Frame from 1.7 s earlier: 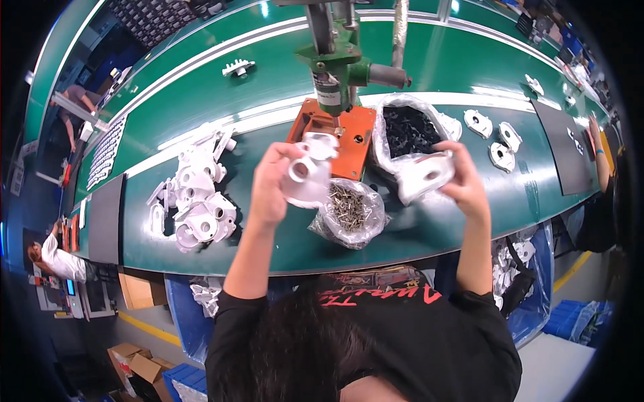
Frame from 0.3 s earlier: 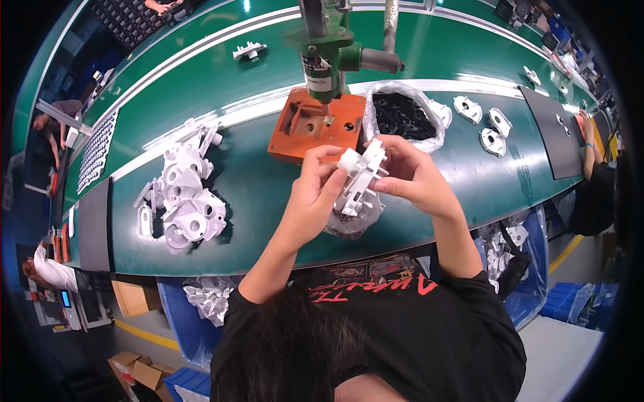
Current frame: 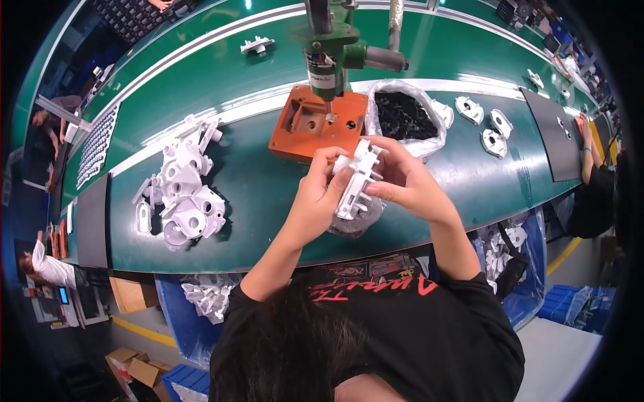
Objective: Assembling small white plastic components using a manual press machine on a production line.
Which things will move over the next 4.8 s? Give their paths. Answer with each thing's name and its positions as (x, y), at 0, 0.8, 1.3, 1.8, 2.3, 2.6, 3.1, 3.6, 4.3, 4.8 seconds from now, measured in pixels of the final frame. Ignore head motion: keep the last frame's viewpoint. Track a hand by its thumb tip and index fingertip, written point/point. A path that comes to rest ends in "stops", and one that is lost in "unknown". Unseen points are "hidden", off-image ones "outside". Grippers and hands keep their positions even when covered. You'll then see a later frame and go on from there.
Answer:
white plastic housing with round socket: (349, 179) (350, 169) (306, 122) (324, 113) stops
white plastic cover with oval hole: (362, 181) (361, 171) (312, 127) (330, 118) (323, 127) (322, 126) (326, 128) stops
small black plastic cap: hidden hidden hidden hidden (347, 117) (332, 118) (331, 119) (326, 119) stops
left hand: (345, 166)/(344, 154) (352, 186)/(335, 161) (298, 142)/(300, 132) (320, 128)/(319, 120) (316, 134)/(314, 127) (315, 131)/(312, 124) (317, 132)/(315, 125) (318, 132)/(316, 123) (320, 131)/(318, 121) (321, 131)/(320, 118)
right hand: (368, 189)/(362, 144) (361, 179)/(362, 143) (397, 109)/(403, 107) (402, 112)/(404, 109) (350, 113)/(352, 113) (337, 113)/(340, 112) (340, 114)/(348, 107) (343, 197)/(340, 188) (349, 193)/(346, 187) (352, 192)/(350, 185)

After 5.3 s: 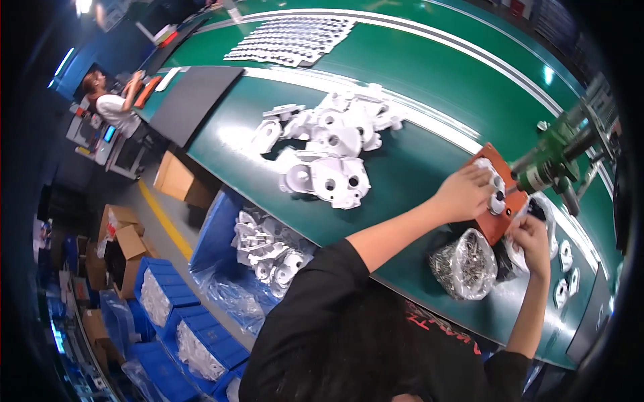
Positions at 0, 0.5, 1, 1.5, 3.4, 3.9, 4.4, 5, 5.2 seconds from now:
white plastic housing with round socket: (493, 188) (506, 189) (505, 189) (504, 188) (484, 183) (496, 188) (500, 188) (495, 130) (520, 154)
white plastic cover with oval hole: (493, 196) (507, 199) (506, 198) (505, 198) (485, 192) (497, 197) (500, 198) (494, 136) (520, 161)
white plastic cover with oval hole: (560, 293) (560, 293) (560, 293) (560, 293) (560, 293) (560, 293) (560, 289) (539, 290) (537, 289)
metal press lever with red knob: (591, 167) (591, 167) (591, 167) (591, 167) (540, 251) (597, 157) stops
small metal pin: (509, 232) (500, 198) (501, 194) (499, 194) hidden hidden hidden hidden hidden
left hand: (484, 200)/(488, 187) (478, 194)/(479, 187) (479, 194)/(481, 186) (478, 193)/(481, 187) (478, 197)/(481, 185) (487, 190)/(488, 166) (485, 186)/(495, 164) (473, 120)/(473, 99) (470, 152)/(487, 134)
right hand: (513, 231)/(512, 231) (507, 193)/(505, 196) (504, 187)/(502, 191) (499, 192)/(502, 194) (464, 356)/(488, 342) (611, 167)/(596, 152) (542, 287)/(556, 283) (537, 285)/(550, 285) (529, 288)/(547, 283)

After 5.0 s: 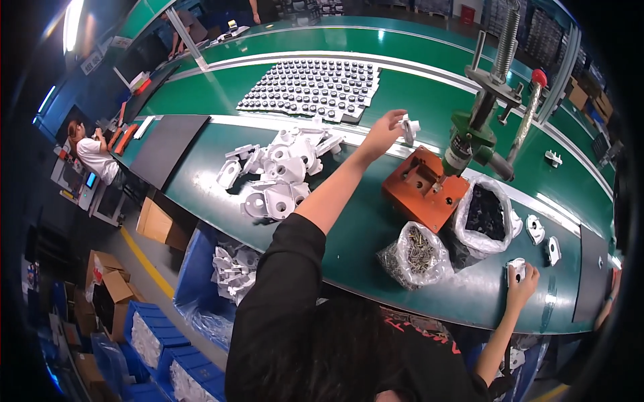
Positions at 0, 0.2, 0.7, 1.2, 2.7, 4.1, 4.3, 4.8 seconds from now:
white plastic housing with round socket: (410, 129) (419, 137) (553, 196) stops
white plastic cover with oval hole: (408, 134) (416, 142) (551, 199) stops
white plastic housing with round socket: (263, 204) (263, 204) (274, 197) (328, 183) (464, 265) (425, 179) (424, 176) (417, 173)
white plastic cover with oval hole: (516, 270) (514, 270) (523, 268) (468, 260) (456, 245) (427, 187) (425, 184) (418, 181)
left hand: (405, 129)/(404, 111) (401, 156)/(415, 137) (284, 203)/(263, 186) (322, 190)/(311, 178) (437, 295)/(465, 258) (411, 186)/(418, 168) (409, 184)/(416, 167) (402, 171)/(411, 156)
right hand: (514, 268)/(529, 263) (507, 272)/(525, 263) (527, 266)/(533, 258) (481, 262)/(477, 234) (473, 241)/(451, 237) (482, 233)/(484, 231) (487, 226)/(488, 222) (477, 219)/(476, 209)

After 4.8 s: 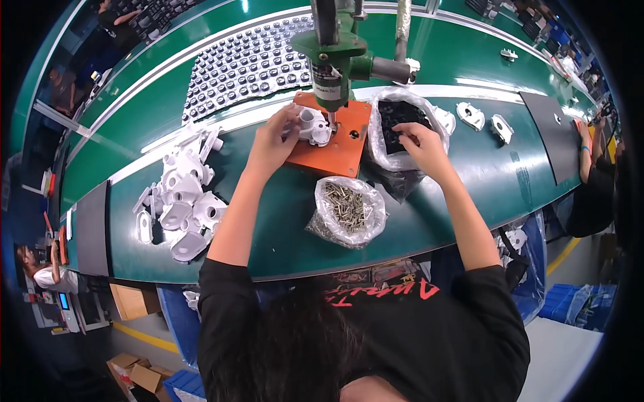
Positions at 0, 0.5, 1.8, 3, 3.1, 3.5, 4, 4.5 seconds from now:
white plastic housing with round socket: (310, 124) (298, 120) (306, 124) (289, 121) (283, 127) (286, 123) (304, 123) (318, 128)
white plastic cover with oval hole: (313, 133) (300, 129) (308, 133) (290, 131) (284, 136) (288, 132) (305, 134) (319, 139)
left hand: (294, 129)/(296, 109) (278, 120)/(280, 115) (286, 118)/(280, 109) (265, 107)/(268, 105) (264, 111)/(266, 110) (269, 115)/(266, 107) (280, 111)/(275, 105) (296, 115)/(293, 110)

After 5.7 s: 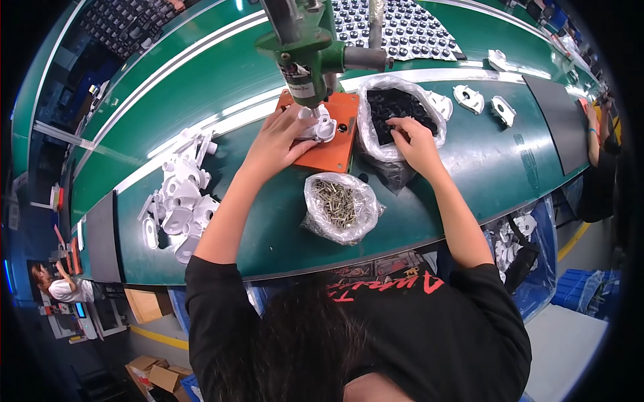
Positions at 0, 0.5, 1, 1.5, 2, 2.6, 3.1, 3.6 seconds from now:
small black plastic cap: hidden hidden (368, 113) (318, 124) (304, 128) stops
small metal pin: hidden hidden hidden hidden hidden (339, 190) (343, 118) (331, 112)
right hand: (394, 132)/(390, 121) (395, 132)/(390, 121) (370, 116)/(369, 106) (335, 129)/(330, 121) (347, 184)/(336, 177) (346, 187)/(344, 183) (345, 117)/(343, 113) (329, 112)/(330, 106)

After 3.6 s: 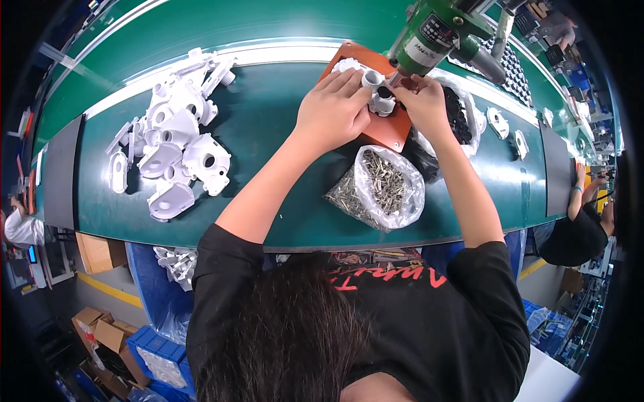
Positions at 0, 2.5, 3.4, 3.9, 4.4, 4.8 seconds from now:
white plastic housing with round socket: (372, 86) (379, 86) (331, 27) (252, 12) stops
white plastic cover with oval hole: (376, 99) (383, 98) (327, 35) (250, 20) stops
white plastic housing with round socket: (220, 75) (220, 75) (220, 75) (218, 69) (416, 153) (455, 208)
white plastic cover with oval hole: (498, 123) (498, 123) (491, 167) (489, 166) (488, 184) (495, 207)
metal press lever with red knob: (503, 28) (524, 28) (534, 53) stops
small black plastic cap: (384, 92) (384, 92) (335, 21) hidden hidden hidden
left hand: (360, 102)/(363, 91) (370, 104)/(364, 76) (329, 40)/(310, 17) (214, 77)/(211, 69) (363, 142)/(382, 138) (407, 155)/(429, 142)
right hand: (389, 83)/(388, 78) (562, 46)/(547, 25) (485, 171)/(495, 156) (483, 168)/(497, 153) (481, 175)/(493, 146) (464, 213)/(466, 145)

